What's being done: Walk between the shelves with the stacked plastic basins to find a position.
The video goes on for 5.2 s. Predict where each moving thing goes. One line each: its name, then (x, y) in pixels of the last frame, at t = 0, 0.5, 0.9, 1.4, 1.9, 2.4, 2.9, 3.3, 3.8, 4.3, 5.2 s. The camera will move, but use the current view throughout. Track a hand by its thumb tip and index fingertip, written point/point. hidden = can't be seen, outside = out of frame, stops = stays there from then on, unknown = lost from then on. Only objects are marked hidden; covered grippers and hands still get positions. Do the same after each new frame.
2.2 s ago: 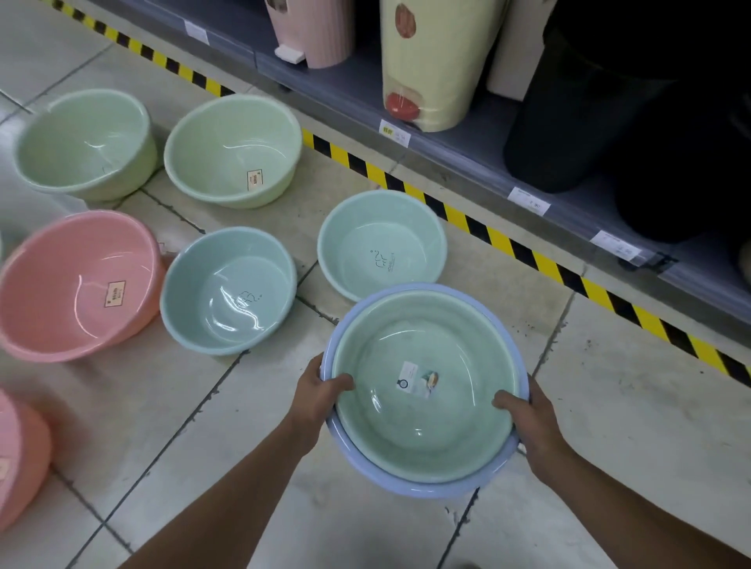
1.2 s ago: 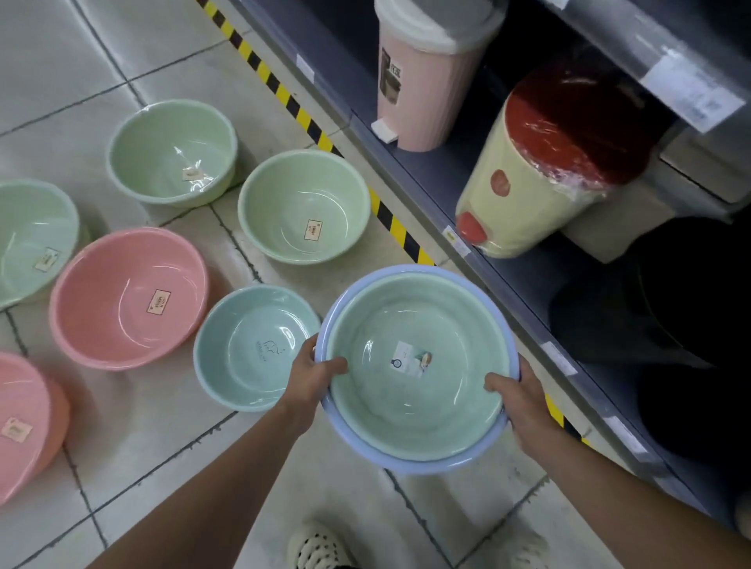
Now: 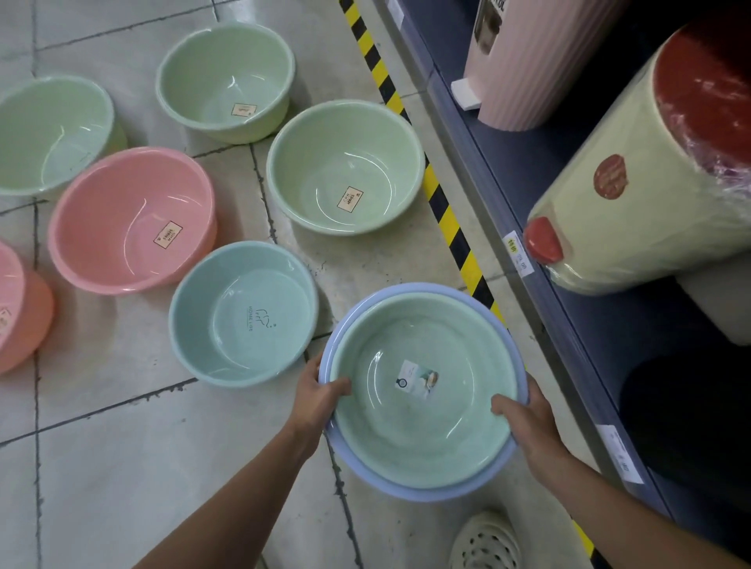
stack of green and blue plastic basins: (422, 391) (418, 385) (414, 385) (339, 308) (154, 278) (186, 297) (216, 298) (234, 319) (238, 320) (222, 295) (262, 58)
left hand: (349, 393)/(348, 361) (354, 388)/(350, 354) (350, 386)/(351, 352) (249, 327)/(251, 292) (41, 315)/(62, 280) (104, 333)/(113, 302) (147, 329)/(152, 304) (172, 352)/(174, 322) (177, 335)/(176, 321) (141, 307)/(150, 293) (150, 57)/(158, 55)
right hand: (493, 404)/(496, 376) (482, 397)/(488, 370) (477, 394)/(481, 365) (423, 295)/(423, 265) (248, 254)/(249, 223) (253, 271)/(259, 251) (277, 277)/(276, 260) (293, 298)/(294, 274) (286, 297)/(295, 281) (289, 276)/(292, 260) (355, 41)/(349, 25)

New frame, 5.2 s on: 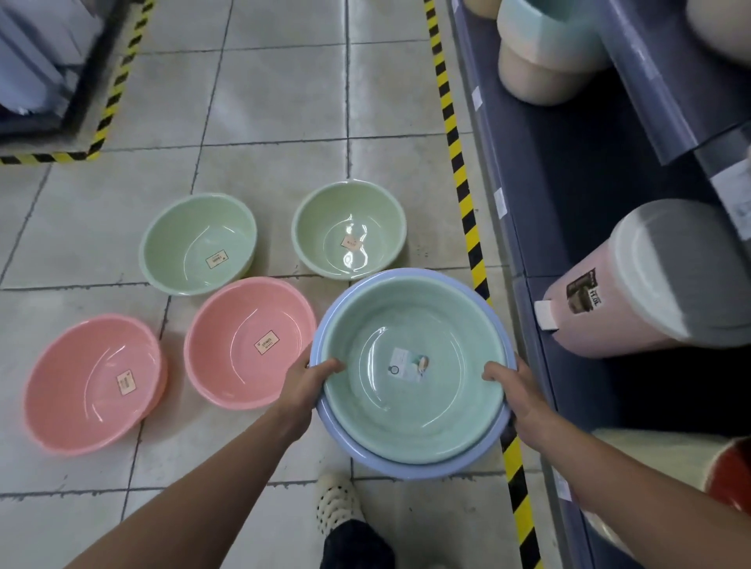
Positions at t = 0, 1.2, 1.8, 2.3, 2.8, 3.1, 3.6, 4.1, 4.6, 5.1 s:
stack of green and blue plastic basins: (413, 373) (456, 326) (449, 338) (440, 339) (439, 340) (421, 322) (281, 306) (195, 332) (226, 333) (244, 339)
left hand: (342, 368)/(342, 345) (409, 326)/(397, 311) (403, 346)/(402, 334) (398, 343)/(397, 326) (395, 340)/(378, 322) (370, 332)/(359, 312) (220, 346)/(220, 329) (133, 374)/(137, 357) (183, 371)/(167, 367) (206, 375)/(191, 377)
right hand: (481, 375)/(479, 353) (502, 328)/(498, 315) (490, 334)/(488, 317) (478, 335)/(487, 316) (483, 336)/(480, 325) (471, 312)/(466, 299) (333, 272)/(324, 257) (240, 298)/(232, 282) (256, 299)/(248, 289) (273, 311)/(269, 302)

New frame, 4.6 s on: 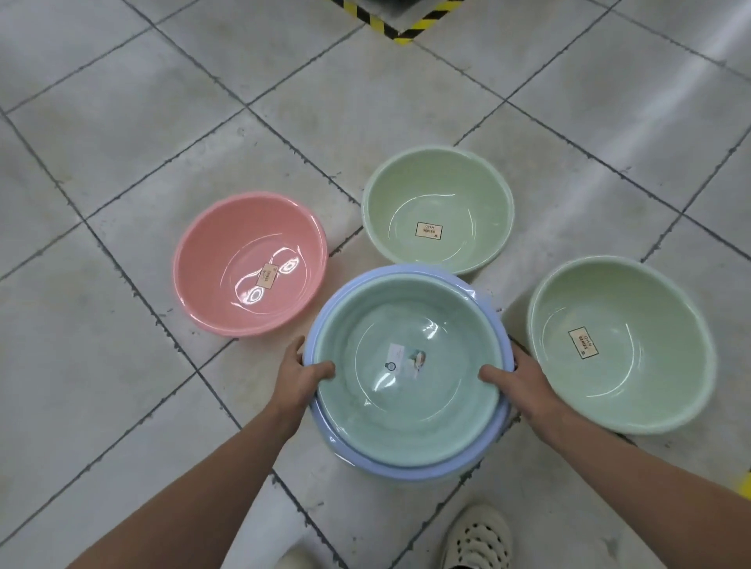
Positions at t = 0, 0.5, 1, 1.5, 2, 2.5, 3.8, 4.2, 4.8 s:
stack of green and blue plastic basins: (408, 372) (406, 373) (408, 371) (398, 374) (282, 296) (131, 204) (231, 231) (238, 238) (238, 219)
left hand: (334, 374)/(319, 336) (343, 379)/(325, 354) (347, 378)/(325, 349) (323, 381)/(303, 354) (151, 337)/(159, 299) (16, 240)/(43, 223) (173, 251)/(175, 235) (182, 258)/(182, 239) (172, 227)/(182, 215)
right hand: (478, 372)/(478, 348) (464, 375)/(463, 353) (464, 373)/(465, 350) (467, 367)/(471, 336) (382, 253)/(384, 221) (214, 160)/(227, 150) (277, 215)/(283, 208) (284, 226)/(288, 219) (294, 208)/(299, 202)

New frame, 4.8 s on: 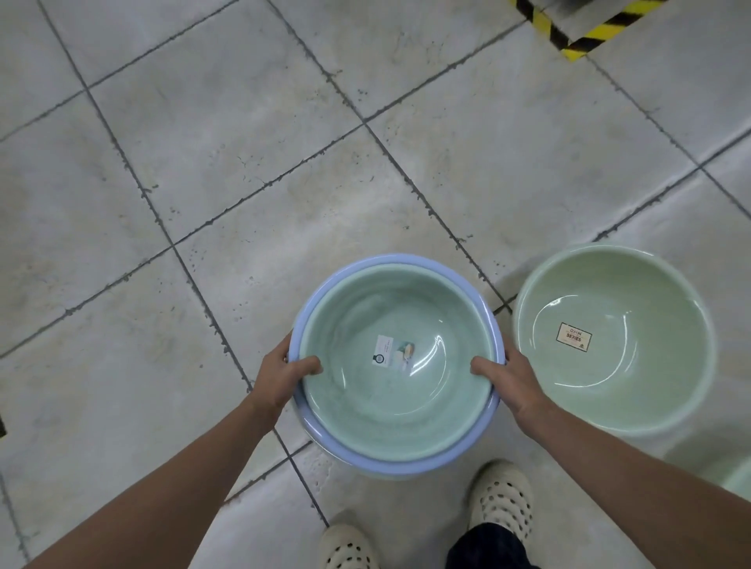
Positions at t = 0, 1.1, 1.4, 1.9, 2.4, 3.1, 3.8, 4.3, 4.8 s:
stack of green and blue plastic basins: (397, 364) outside (731, 328) (676, 334) (667, 331) outside outside outside outside
left hand: (319, 370)/(324, 339) (724, 248)/(709, 228) (667, 264)/(663, 250) (626, 279)/(624, 266) (619, 284)/(618, 265) outside outside outside outside
right hand: (473, 366)/(468, 341) outside outside (739, 393)/(744, 377) (717, 389)/(739, 374) outside outside outside outside

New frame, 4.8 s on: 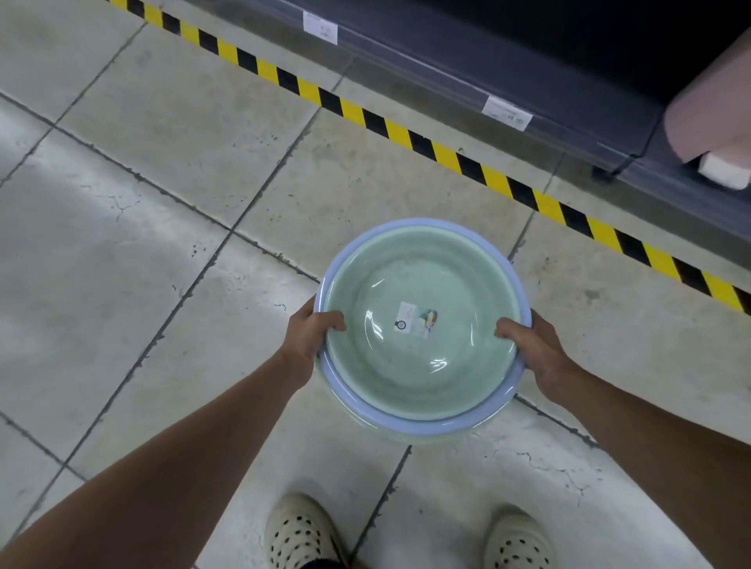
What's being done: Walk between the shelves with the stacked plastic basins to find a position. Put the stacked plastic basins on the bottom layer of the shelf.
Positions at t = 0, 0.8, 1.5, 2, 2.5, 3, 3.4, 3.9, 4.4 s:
stack of green and blue plastic basins: (422, 327) (422, 329) (424, 344) (469, 289) outside outside outside outside outside
left hand: (341, 332)/(349, 308) (352, 323)/(353, 302) (346, 336)/(354, 312) (336, 258)/(350, 227) outside outside outside outside outside
right hand: (495, 328)/(492, 310) (490, 337)/(485, 312) (497, 355)/(492, 326) (596, 296)/(595, 257) outside outside outside outside outside

